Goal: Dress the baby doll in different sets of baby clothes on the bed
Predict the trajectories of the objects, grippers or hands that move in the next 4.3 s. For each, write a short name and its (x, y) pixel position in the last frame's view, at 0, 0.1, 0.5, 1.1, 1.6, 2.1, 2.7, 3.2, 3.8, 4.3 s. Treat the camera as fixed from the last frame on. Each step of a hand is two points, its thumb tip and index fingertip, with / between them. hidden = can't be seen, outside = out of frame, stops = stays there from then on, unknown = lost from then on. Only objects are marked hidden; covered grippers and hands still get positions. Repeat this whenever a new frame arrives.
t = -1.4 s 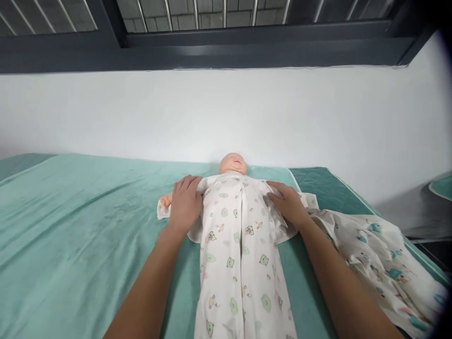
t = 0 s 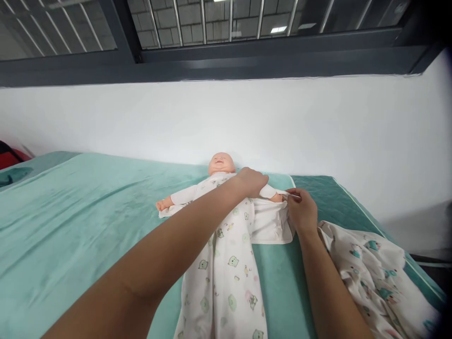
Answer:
white baby pants with pale green print: (222, 268) (222, 268) (222, 268) (222, 268) (213, 285) (220, 290) (219, 303) (222, 309) (222, 316) (220, 311)
white baby top with pale green print: (272, 222) (272, 222) (274, 222) (282, 227) stops
left hand: (255, 193)/(261, 186) (254, 191)/(260, 185) (262, 194)/(266, 185) (213, 201)/(214, 185) (209, 208)/(216, 202) (226, 213)/(222, 205) (222, 218)/(211, 226) (208, 229)/(203, 240) (211, 234)/(207, 240) (208, 232)/(208, 235)
right hand: (289, 197)/(287, 192) (291, 196)/(289, 192) (303, 196)/(308, 187) (229, 210)/(232, 185) (232, 214)/(227, 200) (231, 219)/(232, 203) (234, 217)/(236, 221) (238, 224)/(239, 223) (239, 247)/(247, 246) (255, 247)/(255, 229)

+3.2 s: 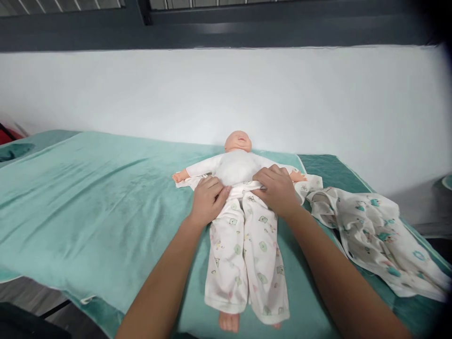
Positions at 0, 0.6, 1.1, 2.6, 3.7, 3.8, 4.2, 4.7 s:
white baby pants with pale green print: (245, 247) (245, 251) (243, 245) (247, 213) (242, 216) (242, 217) (242, 224) (243, 227)
left hand: (229, 186)/(223, 198) (231, 191)/(225, 199) (229, 189)/(227, 194) (239, 205)/(224, 186) (242, 182)/(234, 167) (242, 182)/(234, 170) (242, 188)/(230, 188) (236, 195)/(223, 197)
right hand: (253, 185)/(254, 185) (256, 203)/(262, 203) (272, 200)/(272, 186) (268, 188)/(273, 199) (243, 184)/(253, 167) (243, 185)/(253, 170) (249, 186)/(257, 187) (258, 191)/(266, 195)

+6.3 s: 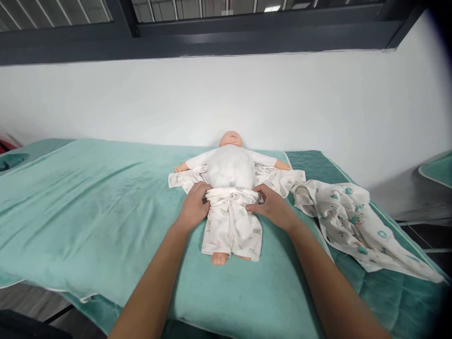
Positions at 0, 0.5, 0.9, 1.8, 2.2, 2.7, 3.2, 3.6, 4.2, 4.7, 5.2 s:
white baby pants with pale green print: (232, 221) (230, 220) (231, 219) (230, 221) (229, 221) (229, 226) (227, 233) (232, 261) hidden hidden hidden
left hand: (209, 200)/(213, 196) (204, 202)/(210, 196) (205, 201)/(211, 195) (202, 217)/(211, 208) (204, 221)/(211, 213) (202, 222)/(212, 216) (212, 272)/(215, 238) (225, 281)/(204, 278) unknown
right hand: (246, 207)/(254, 195) (249, 196)/(255, 197) (246, 197)/(251, 193) (241, 208)/(250, 202) (242, 207)/(250, 206) (241, 268)/(245, 217) (237, 269)/(243, 225) (246, 284)/(255, 262) unknown

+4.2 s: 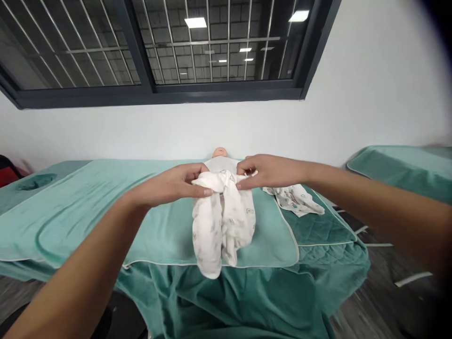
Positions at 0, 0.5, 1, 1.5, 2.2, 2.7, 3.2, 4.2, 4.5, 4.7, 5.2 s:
baby doll: (221, 165) (221, 165) (221, 165) (221, 165) (221, 165) (221, 165) (219, 172) (164, 172) stops
white baby pants with pale green print: (223, 215) (230, 201) (215, 194) (213, 207) (185, 191) (192, 208) (189, 207) (189, 207) (189, 207) (189, 207) (198, 203)
white baby top with pale green print: (248, 179) (248, 179) (248, 179) (248, 179) (248, 179) (248, 179) (248, 179) (248, 179) (248, 179) (248, 179) (232, 183)
left hand: (212, 192)/(211, 185) (216, 164)/(203, 159) (213, 153)/(201, 152) (197, 162)/(185, 162) (190, 177)/(189, 171) (190, 190)/(189, 189) (210, 174)/(209, 177) (156, 173)/(161, 178) (154, 174)/(149, 175) (174, 178)/(175, 178) (205, 187)/(210, 184)
right hand: (238, 187)/(247, 182) (225, 161)/(233, 149) (239, 107)/(251, 117) (243, 150)/(251, 151) (183, 148)/(185, 155) (206, 164)/(208, 161) (221, 153)/(233, 151) (174, 158)/(183, 155) (192, 159)/(197, 160) (206, 170)/(210, 171) (212, 176)/(210, 176)

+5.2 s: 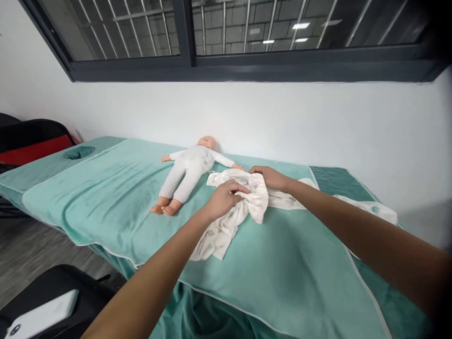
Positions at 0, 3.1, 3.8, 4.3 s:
white baby pants with pale green print: (230, 217) (58, 335) hidden hidden
white baby top with teal print: (371, 211) (371, 211) (388, 230) (287, 208)
small white baby garment with teal print: (395, 235) (395, 235) (377, 215) (298, 204)
left hand: (243, 199)/(251, 195) (176, 334)/(176, 311) (287, 201)/(283, 198) (274, 193)/(266, 181)

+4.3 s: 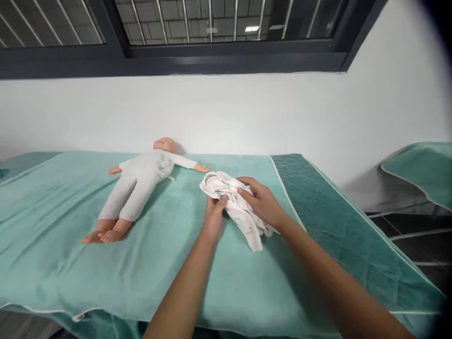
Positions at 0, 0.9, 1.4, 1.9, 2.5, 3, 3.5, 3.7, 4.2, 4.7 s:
white baby top with teal print: (239, 209) (231, 212) (244, 214) (245, 215) (240, 220) (242, 201) (241, 204) (240, 205) (233, 204) (225, 224)
small white baby garment with teal print: (249, 202) (256, 190) (255, 183) (258, 182) (243, 186) (298, 166) (313, 200) (319, 200) (333, 213) (370, 244)
left hand: (228, 194)/(222, 182) (211, 186)/(221, 184) (255, 211)/(245, 191) (246, 206)/(243, 200) (237, 198)/(231, 188) (221, 190)/(218, 184) (221, 191)/(217, 186) (219, 192)/(217, 187) (208, 176)/(210, 181) (229, 181)/(225, 184)
right hand: (241, 189)/(234, 181) (259, 178)/(259, 175) (266, 176)/(257, 169) (262, 181)/(265, 165) (238, 201)/(244, 175) (299, 168)/(305, 164) (315, 202)/(324, 201) (320, 203)/(325, 194) (324, 201)/(339, 185) (246, 192)/(237, 184)

